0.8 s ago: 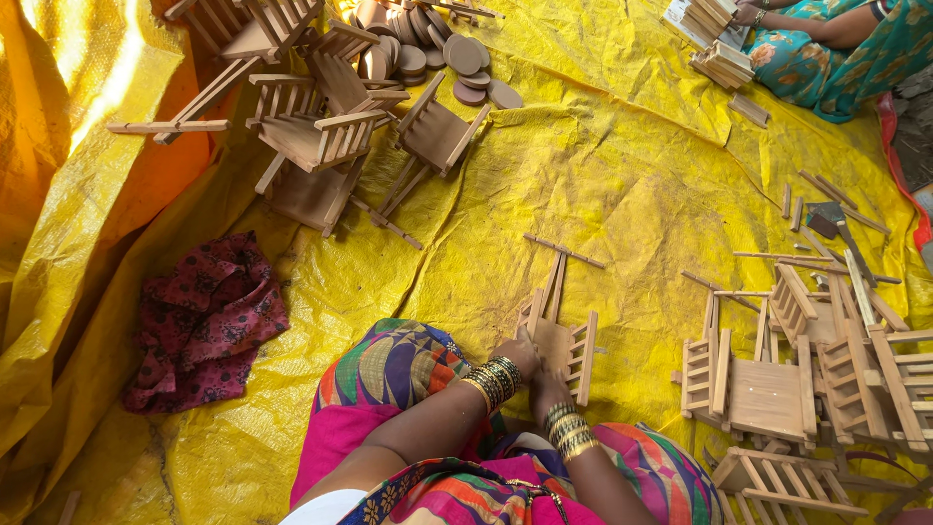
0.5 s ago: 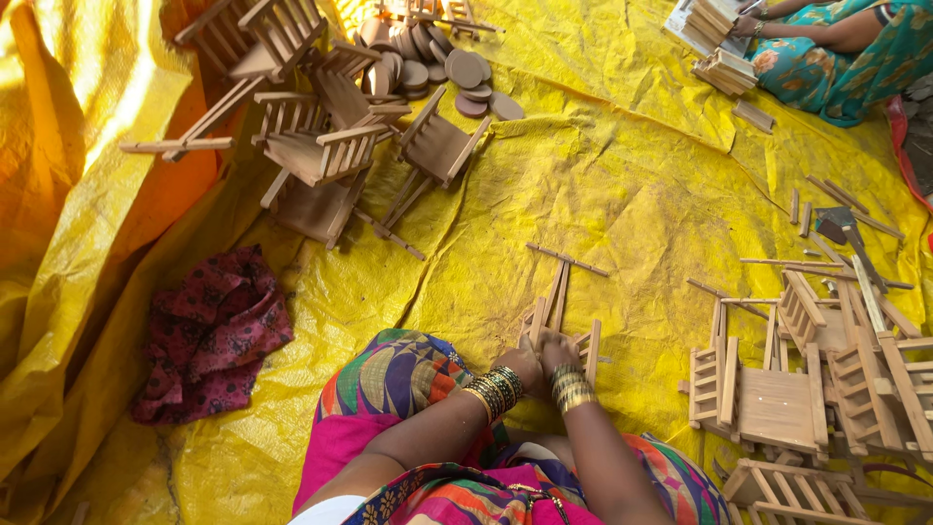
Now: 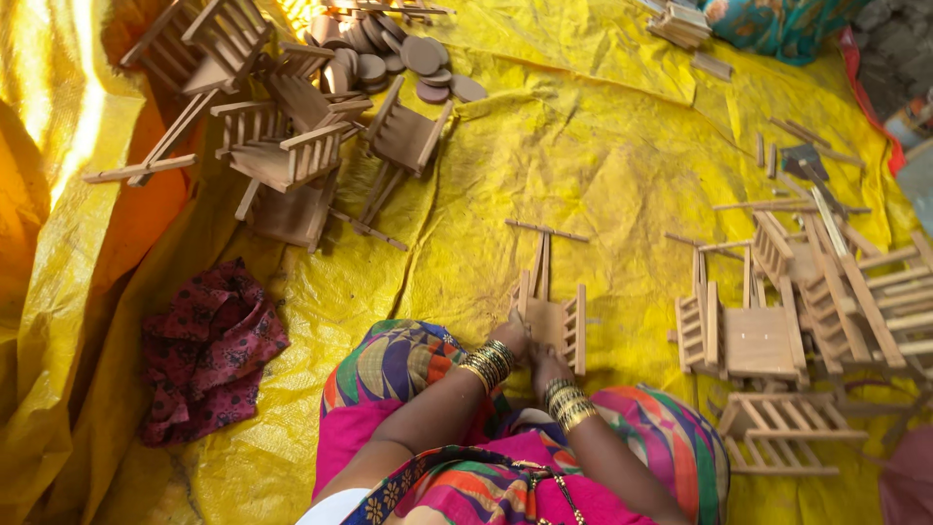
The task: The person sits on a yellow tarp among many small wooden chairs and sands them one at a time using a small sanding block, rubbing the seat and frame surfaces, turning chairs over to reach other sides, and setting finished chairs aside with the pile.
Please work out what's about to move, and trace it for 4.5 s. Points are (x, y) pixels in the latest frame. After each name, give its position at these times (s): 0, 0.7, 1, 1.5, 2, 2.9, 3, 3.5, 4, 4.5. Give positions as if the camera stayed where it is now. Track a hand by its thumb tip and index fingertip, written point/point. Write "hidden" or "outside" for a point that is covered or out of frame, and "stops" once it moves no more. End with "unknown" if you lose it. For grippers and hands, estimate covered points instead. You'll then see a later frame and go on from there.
small wooden chair-like cart: (550, 325) (530, 331) (536, 328) (532, 308) (625, 299) (660, 327) stops
small grey sanding block: hidden (563, 336) (549, 318) (556, 317) (577, 313) (552, 314) (550, 313) (546, 337) (551, 338) (548, 347)
left hand: (536, 328)/(515, 306) (466, 306)/(444, 298) (493, 288)/(474, 303) (479, 290)/(475, 286) (567, 271)/(565, 268) (448, 258)/(450, 260) (402, 237)/(408, 243) (315, 164)/(244, 159) (312, 144)/(270, 130) (281, 101)/(222, 90)
right hand: (531, 360)/(532, 339) (568, 337)/(571, 328) (555, 319)/(559, 305) (563, 326)/(568, 312) (579, 332)/(585, 316) (560, 322)/(560, 306) (557, 320)/(556, 304) (550, 339)/(549, 327) (555, 338)/(552, 325) (552, 347)/(552, 335)

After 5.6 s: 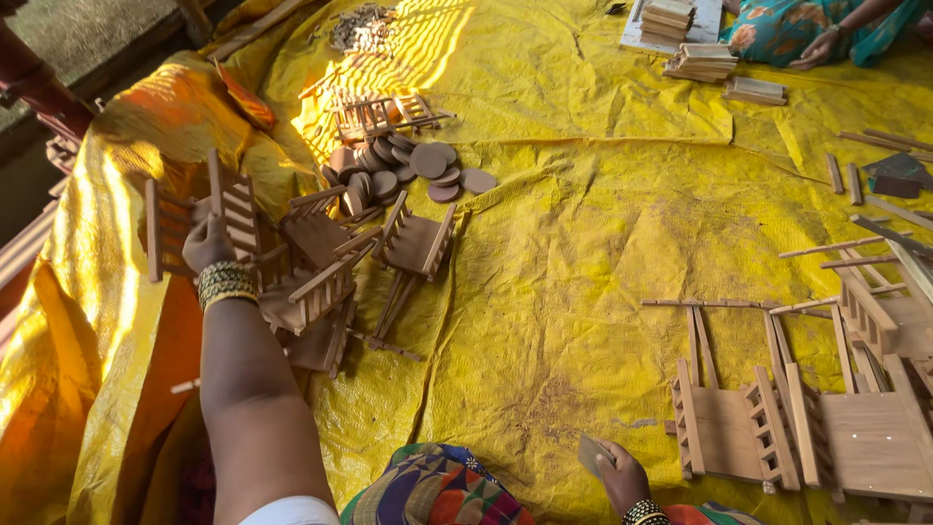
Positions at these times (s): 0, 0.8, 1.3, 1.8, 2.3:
small wooden chair-like cart: (201, 226) (370, 273) (568, 412) (536, 415) (549, 413)
small grey sanding block: (593, 455) (576, 423) (609, 411) (587, 419) (606, 419)
left hand: (209, 201)/(211, 211) (324, 258)/(326, 237) (516, 383)/(520, 385) (496, 380)/(477, 351) (531, 410)/(515, 394)
right hand: (595, 452)/(594, 439) (580, 425)/(582, 411) (609, 411)/(613, 396) (590, 415)/(588, 400) (610, 415)/(611, 399)

